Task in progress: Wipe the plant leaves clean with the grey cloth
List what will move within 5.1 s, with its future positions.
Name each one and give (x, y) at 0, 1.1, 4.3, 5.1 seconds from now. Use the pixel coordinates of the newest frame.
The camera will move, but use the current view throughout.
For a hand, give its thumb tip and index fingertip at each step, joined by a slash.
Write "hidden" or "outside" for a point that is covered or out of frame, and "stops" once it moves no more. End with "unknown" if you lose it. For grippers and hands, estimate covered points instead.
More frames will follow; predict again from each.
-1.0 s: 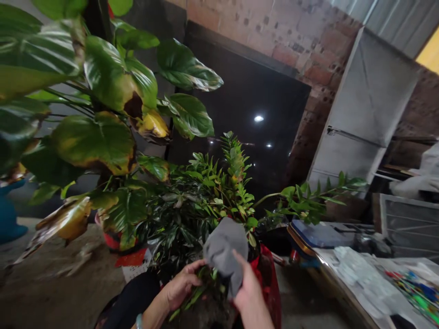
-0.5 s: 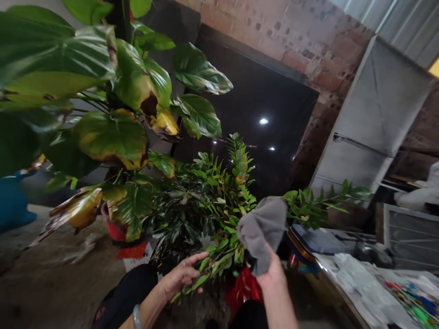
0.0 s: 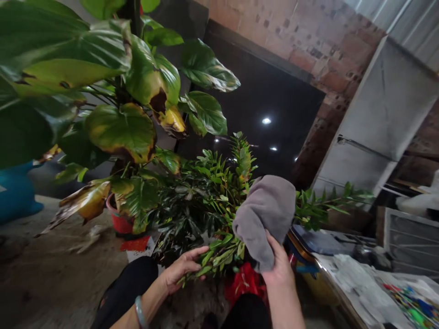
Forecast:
grey cloth: (265, 217) (202, 208) (149, 262) (173, 200)
left hand: (200, 269)/(209, 249) (158, 235)/(161, 226) (149, 267)/(141, 249) (170, 205)/(168, 190)
right hand: (259, 236)/(258, 234) (202, 224)/(208, 220) (159, 284)/(158, 267) (183, 222)/(183, 229)

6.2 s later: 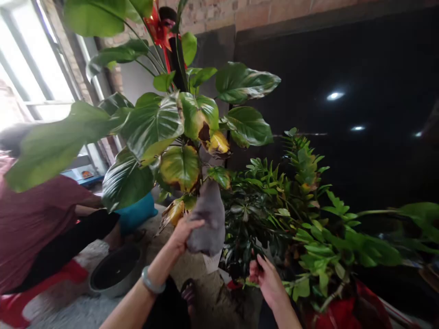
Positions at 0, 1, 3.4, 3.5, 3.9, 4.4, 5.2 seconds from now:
grey cloth: (207, 220) (218, 207) (244, 268) (243, 263) (295, 277) (260, 256) (307, 253)
left hand: (206, 228)/(205, 222) (213, 214)/(214, 207) (239, 258)/(246, 243) (238, 249)/(242, 234) (289, 280)/(287, 259) (250, 246)/(245, 227) (301, 256)/(296, 246)
right hand: (257, 256)/(254, 257) (260, 253)/(252, 254) (274, 257)/(271, 262) (275, 257)/(272, 261) (367, 291)/(348, 282) (318, 253)/(315, 254) (318, 250)/(307, 250)

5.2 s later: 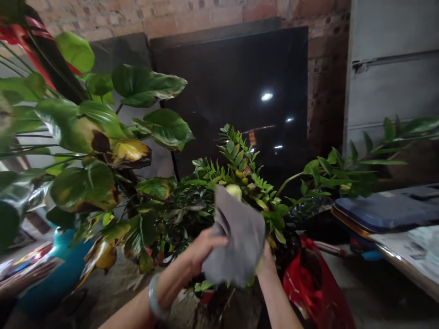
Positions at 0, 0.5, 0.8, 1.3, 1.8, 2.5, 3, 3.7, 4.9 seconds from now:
grey cloth: (235, 238) (222, 215) (186, 258) (185, 294) (192, 298) (198, 250) (209, 238) (187, 239) outside
left hand: (226, 243)/(229, 235) (215, 221)/(216, 217) (173, 242)/(181, 228) (172, 290)/(188, 269) (186, 301)/(199, 279) (195, 245)/(202, 229) (195, 235)/(202, 222) (183, 250)/(186, 242) (135, 300)/(138, 292)
right hand: (255, 229)/(249, 232) (253, 231)/(251, 233) (255, 234)/(255, 233) (255, 235)/(256, 234) (252, 236)/(252, 233) (252, 229)/(249, 228) (252, 232)/(250, 232) (249, 236)/(251, 232) (249, 238)/(248, 233)

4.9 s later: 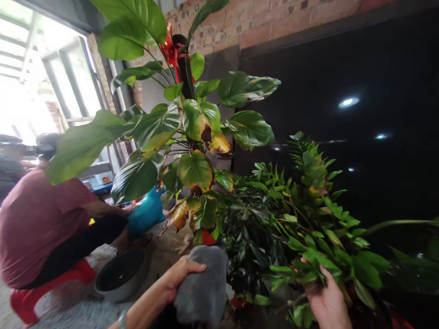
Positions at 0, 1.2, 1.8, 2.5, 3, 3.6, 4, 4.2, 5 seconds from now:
grey cloth: (203, 286) (244, 290) (260, 272) (301, 228) (296, 229) (290, 231) (265, 280) (266, 246) (250, 214)
left hand: (208, 262)/(207, 256) (244, 274)/(247, 264) (255, 252)/(260, 242) (287, 223)/(293, 214) unknown
right hand: (315, 264)/(312, 258) (323, 268)/(319, 264) (329, 278)/(328, 274) (326, 273)/(325, 270) (330, 274)/(328, 272) (334, 273)/(328, 272) (334, 271)/(328, 270) (333, 271)/(328, 270) (329, 271)/(326, 269)

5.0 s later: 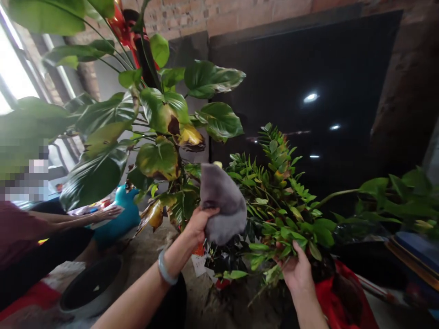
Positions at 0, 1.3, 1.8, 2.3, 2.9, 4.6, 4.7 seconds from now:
grey cloth: (222, 204) (189, 260) (200, 296) (209, 297) (248, 274) hidden (242, 221)
left hand: (222, 215)/(218, 209) (187, 248)/(189, 247) (195, 289)/(193, 291) unknown

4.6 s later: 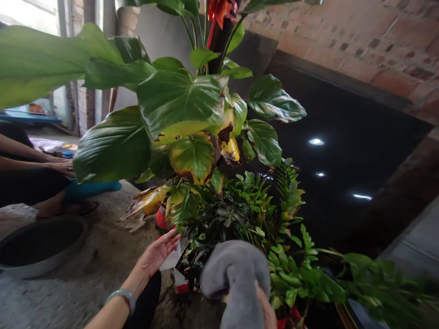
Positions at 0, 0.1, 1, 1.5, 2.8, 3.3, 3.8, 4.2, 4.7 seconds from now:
grey cloth: hidden (257, 258) (187, 276) (179, 269) (234, 220) (250, 250) (238, 289) (213, 299) (219, 298)
left hand: (169, 237)/(175, 224) (170, 236)/(175, 224) (171, 231)/(180, 229) (169, 235)/(171, 232) (187, 249)/(194, 239) (192, 247)/(195, 243) (195, 239)/(197, 239) (202, 244)/(205, 242) (205, 252)/(207, 247)

